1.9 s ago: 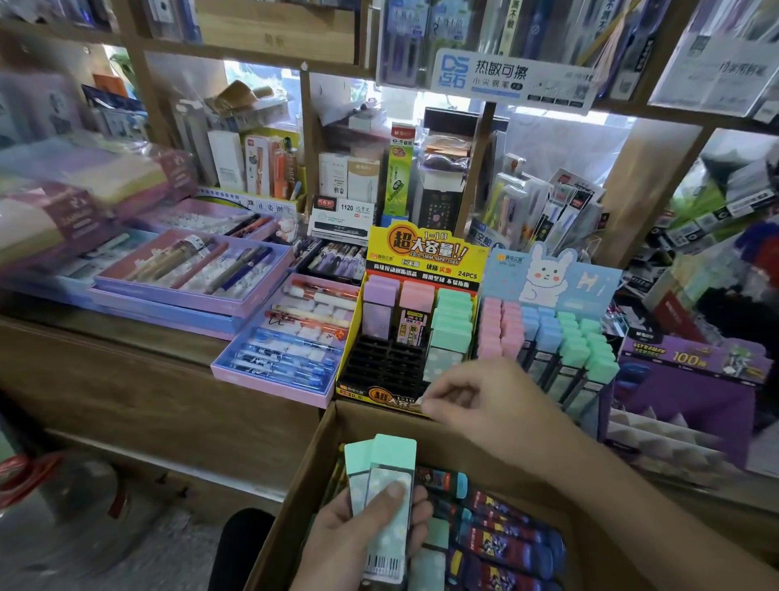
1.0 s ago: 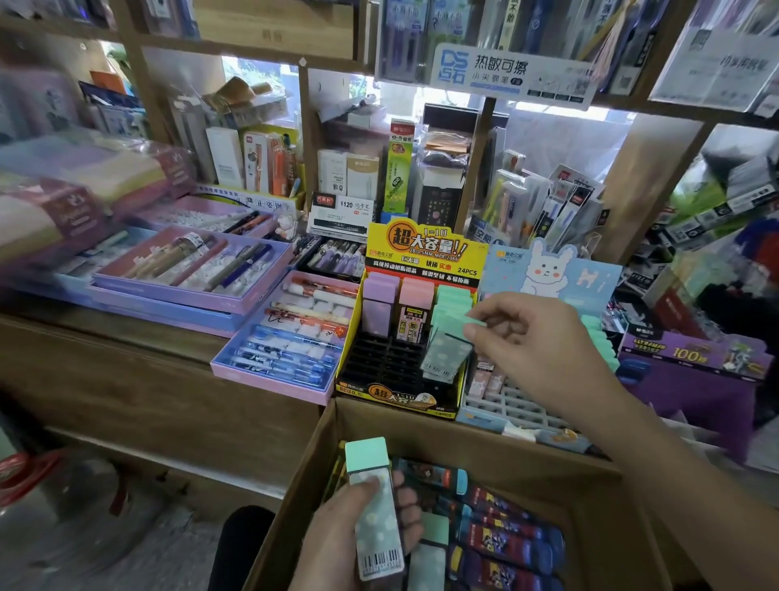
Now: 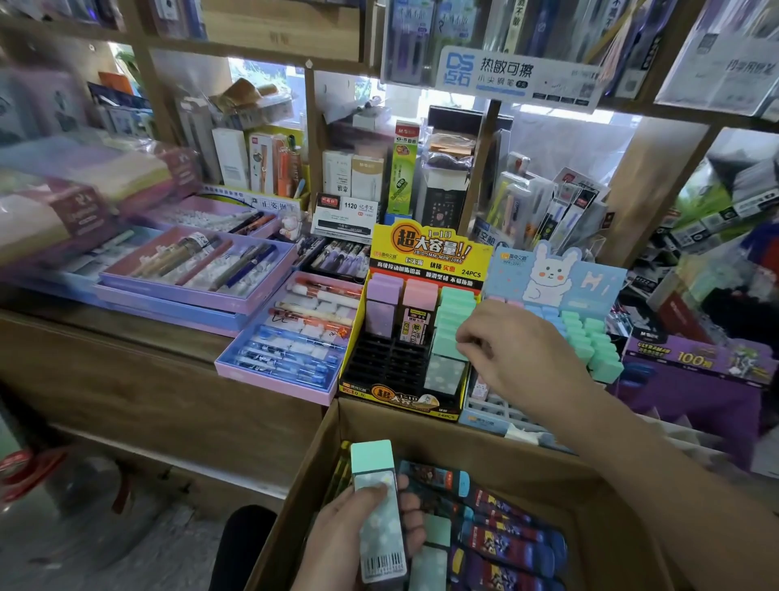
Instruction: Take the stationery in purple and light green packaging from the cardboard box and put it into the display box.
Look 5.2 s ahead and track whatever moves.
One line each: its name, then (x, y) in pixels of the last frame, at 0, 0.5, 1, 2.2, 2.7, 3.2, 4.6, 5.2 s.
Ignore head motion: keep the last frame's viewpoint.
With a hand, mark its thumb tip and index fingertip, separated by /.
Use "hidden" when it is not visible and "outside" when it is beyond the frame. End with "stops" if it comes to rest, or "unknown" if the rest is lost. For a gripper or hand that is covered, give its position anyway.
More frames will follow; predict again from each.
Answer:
mint-green lead refill case: (379, 511) (378, 507) (389, 437) (445, 361) (446, 365) (448, 373) stops
mint-green lead refill case: (431, 561) (431, 561) (431, 561) (431, 561) (431, 561) (431, 561) (423, 580) (422, 587)
mint-green labelled lead refill case: hidden hidden (336, 584) (336, 584) (336, 584) (336, 584) outside outside
left hand: (393, 497)/(404, 491) (391, 491)/(405, 487) (399, 425)/(404, 413) (435, 361)/(431, 353) (437, 362)/(430, 351) (437, 373)/(426, 373) (353, 581)/(338, 514) outside/(336, 539)
right hand: (461, 336)/(456, 343) (466, 346)/(463, 348) (493, 521)/(493, 525) (505, 520)/(509, 532) (506, 520)/(508, 532) (507, 520)/(507, 532) outside/(434, 573) outside/(440, 582)

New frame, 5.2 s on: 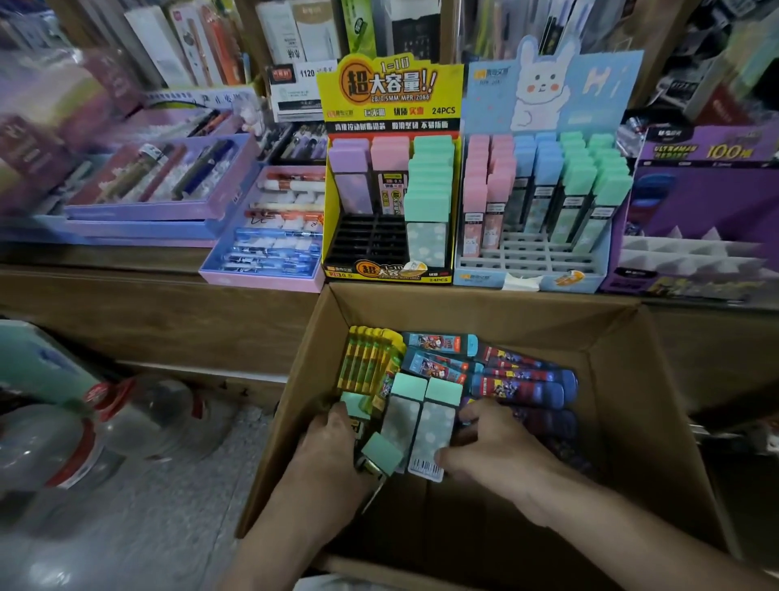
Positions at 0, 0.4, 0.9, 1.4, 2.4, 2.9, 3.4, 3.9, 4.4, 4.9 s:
mint-green lead refill case: (435, 430) (440, 449) (429, 434) (440, 433) (450, 333) (388, 192) (377, 158) (380, 174) (378, 174) (379, 182)
mint-green lead refill case: (400, 419) (400, 419) (400, 419) (412, 377) (395, 262) (315, 260) stops
mint-green labelled lead refill case: (374, 469) (386, 478) (378, 434) (406, 441) (396, 336) (336, 320) stops
mint-green labelled lead refill case: (354, 420) (369, 454) (378, 474) (384, 436) (360, 325) (297, 313) stops
left hand: (377, 472)/(350, 405) (389, 494)/(363, 446) (385, 437)/(383, 416) (408, 439)/(406, 413) (419, 335)/(417, 298) (361, 310)/(355, 296) stops
right hand: (434, 466)/(448, 424) (435, 470)/(432, 448) (443, 446)/(425, 432) (425, 438)/(421, 422) (430, 265)/(423, 259) (412, 149)/(414, 136) (387, 129)/(386, 124) (384, 147)/(384, 144) (382, 146)/(378, 141) (389, 156)/(381, 151)

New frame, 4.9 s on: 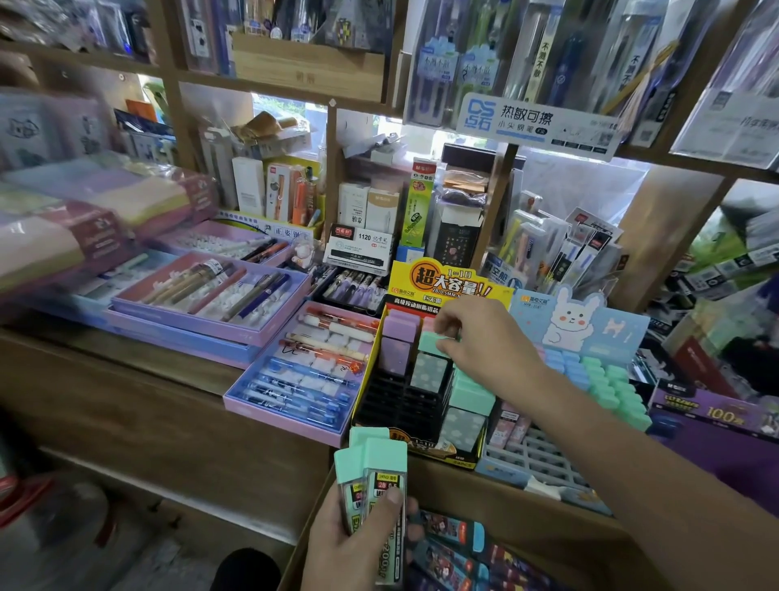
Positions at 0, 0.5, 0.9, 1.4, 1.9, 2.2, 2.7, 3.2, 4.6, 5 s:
mint-green lead refill case: (369, 435) (370, 435) (376, 435) (365, 439) (367, 434) (369, 434) (371, 434) (376, 442) (370, 496) (370, 496)
mint-green labelled lead refill case: (386, 509) (391, 512) (400, 513) (421, 400) (433, 360) (430, 366) (427, 368) (432, 353) hidden hidden
mint-green labelled lead refill case: (353, 498) (356, 496) (359, 498) (373, 519) (374, 517) (375, 517) (376, 517) (393, 521) (432, 365) (429, 370)
left hand: (400, 491)/(393, 472) (412, 503)/(400, 473) (421, 507)/(405, 476) (370, 474)/(395, 474) (377, 476)/(392, 472) (379, 479)/(393, 475) (382, 482)/(394, 478) (403, 490)/(405, 470) (368, 473)/(389, 471) (370, 474)/(394, 475)
right hand: (440, 339)/(434, 334) (432, 346)/(423, 346) (405, 450)/(405, 431) (443, 366)/(444, 355) (448, 341)/(447, 332) (445, 349)/(444, 337) (445, 344)/(444, 349) (403, 393)/(396, 394) (443, 335)/(443, 334) (436, 348)/(437, 345)

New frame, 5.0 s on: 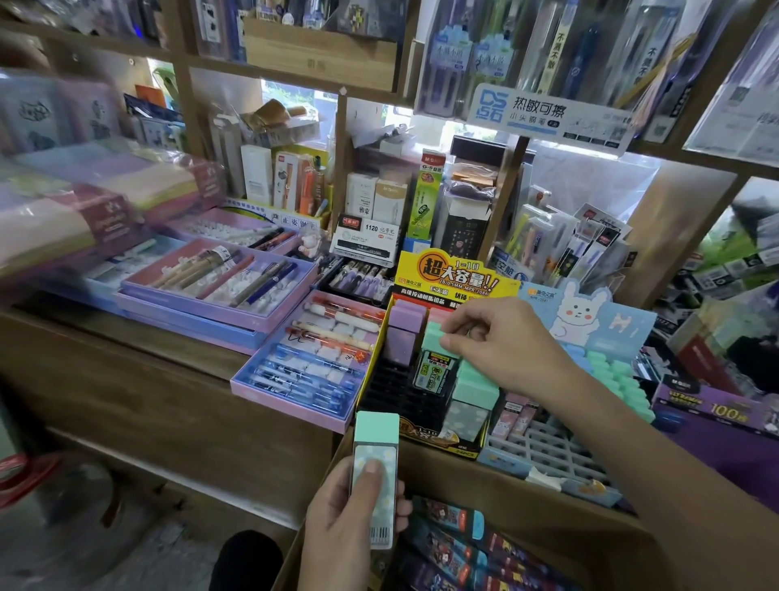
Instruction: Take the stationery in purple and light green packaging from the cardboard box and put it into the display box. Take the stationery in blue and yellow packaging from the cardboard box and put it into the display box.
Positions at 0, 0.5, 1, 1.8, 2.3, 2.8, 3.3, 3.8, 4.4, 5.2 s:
mint-green lead refill case: (375, 480) (376, 481) (377, 482) (410, 412) (434, 361) (433, 370) (430, 374) stops
left hand: (375, 459)/(399, 460) (375, 459)/(399, 459) (380, 463)/(402, 470) (414, 415)/(428, 398) (429, 366)/(433, 357) (423, 373)/(421, 365) (419, 378)/(415, 370) (422, 390)/(413, 373) outside/(475, 568) outside/(459, 576)
right hand: (442, 339)/(444, 335) (439, 342)/(439, 349) (468, 357)/(470, 358) (494, 559)/(501, 562) (501, 562)/(502, 556) (500, 560)/(501, 553) (500, 562)/(500, 554) (508, 558)/(508, 553) outside outside/(523, 536)

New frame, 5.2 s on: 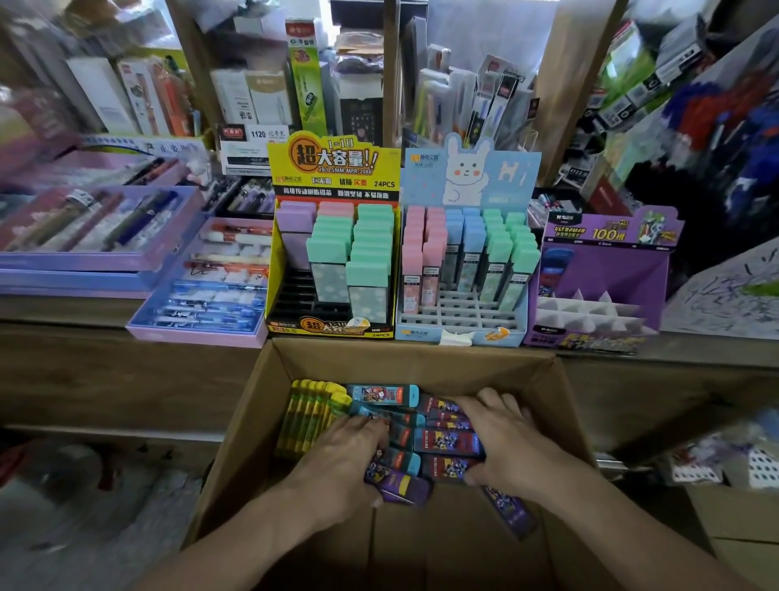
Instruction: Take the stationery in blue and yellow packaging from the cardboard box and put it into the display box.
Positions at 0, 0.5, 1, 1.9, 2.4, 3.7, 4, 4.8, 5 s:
blue-capped cartoon lead refill case: hidden hidden hidden hidden hidden (435, 462) (431, 440) (503, 346) (536, 320)
bunch of purple and blue cartoon lead refill cases: (392, 479) (394, 478) (393, 475) (396, 458) (395, 430) (398, 443) (397, 436) (413, 377) (408, 381)
left hand: (385, 492)/(394, 436) (385, 493)/(387, 449) (384, 493)/(385, 450) (399, 481)/(388, 454) (411, 452)/(396, 437) (430, 476)/(428, 438) (437, 456)/(435, 431) (445, 378)/(451, 376) (439, 381)/(441, 373)
right hand: (457, 472)/(450, 391) (452, 478)/(456, 412) (456, 477)/(463, 433) (465, 483)/(475, 443) (458, 480)/(456, 451) (422, 440)/(418, 408) (416, 415)/(422, 384) (519, 340)/(509, 339) (551, 320)/(542, 315)

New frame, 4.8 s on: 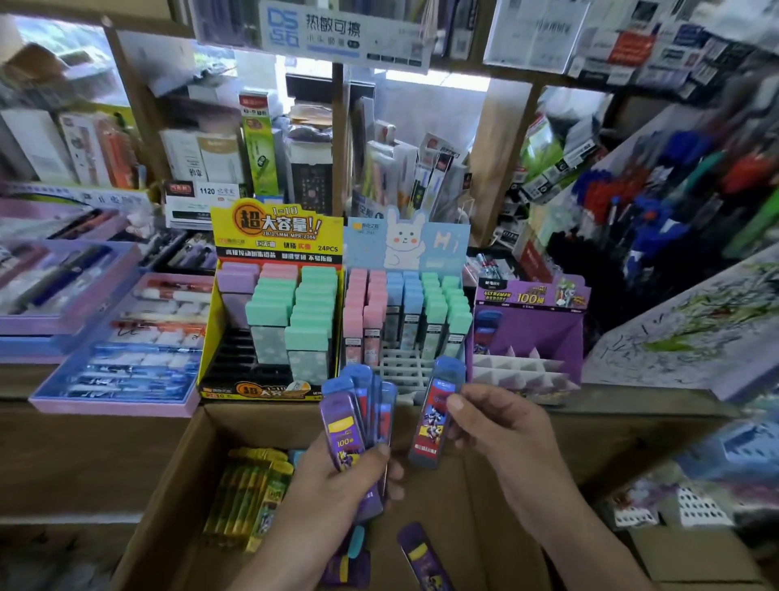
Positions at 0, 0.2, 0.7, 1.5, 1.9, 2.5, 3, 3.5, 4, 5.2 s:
blue-capped cartoon lead refill case: (436, 412) (467, 383) (524, 322) (490, 328) (489, 328) (486, 327) (486, 327) (486, 327) (486, 327) hidden
blue-capped cartoon lead refill case: (385, 426) (384, 422) (388, 427) (390, 430) (389, 431) (386, 429) (432, 389) (516, 323) (500, 327) (490, 329)
bunch of purple and blue cartoon lead refill cases: (352, 445) (348, 447) (346, 446) (345, 450) (343, 449) (338, 447) (332, 447) (337, 447) stops
left hand: (384, 444)/(389, 442) (379, 447)/(381, 437) (381, 455)/(382, 441) (381, 462)/(377, 441) (381, 462)/(377, 438) (375, 451)/(376, 428) (370, 449)/(365, 431) (372, 458)/(371, 443) (374, 458)/(371, 443) (378, 462)/(376, 453)
right hand: (453, 403)/(444, 402) (482, 381)/(474, 377) (536, 327)/(538, 317) (492, 338)/(493, 334) (494, 339)/(501, 333) (385, 428)/(386, 433) (445, 390)/(440, 396) (525, 333)/(522, 323) (507, 331)/(505, 324) (496, 337)/(498, 330)

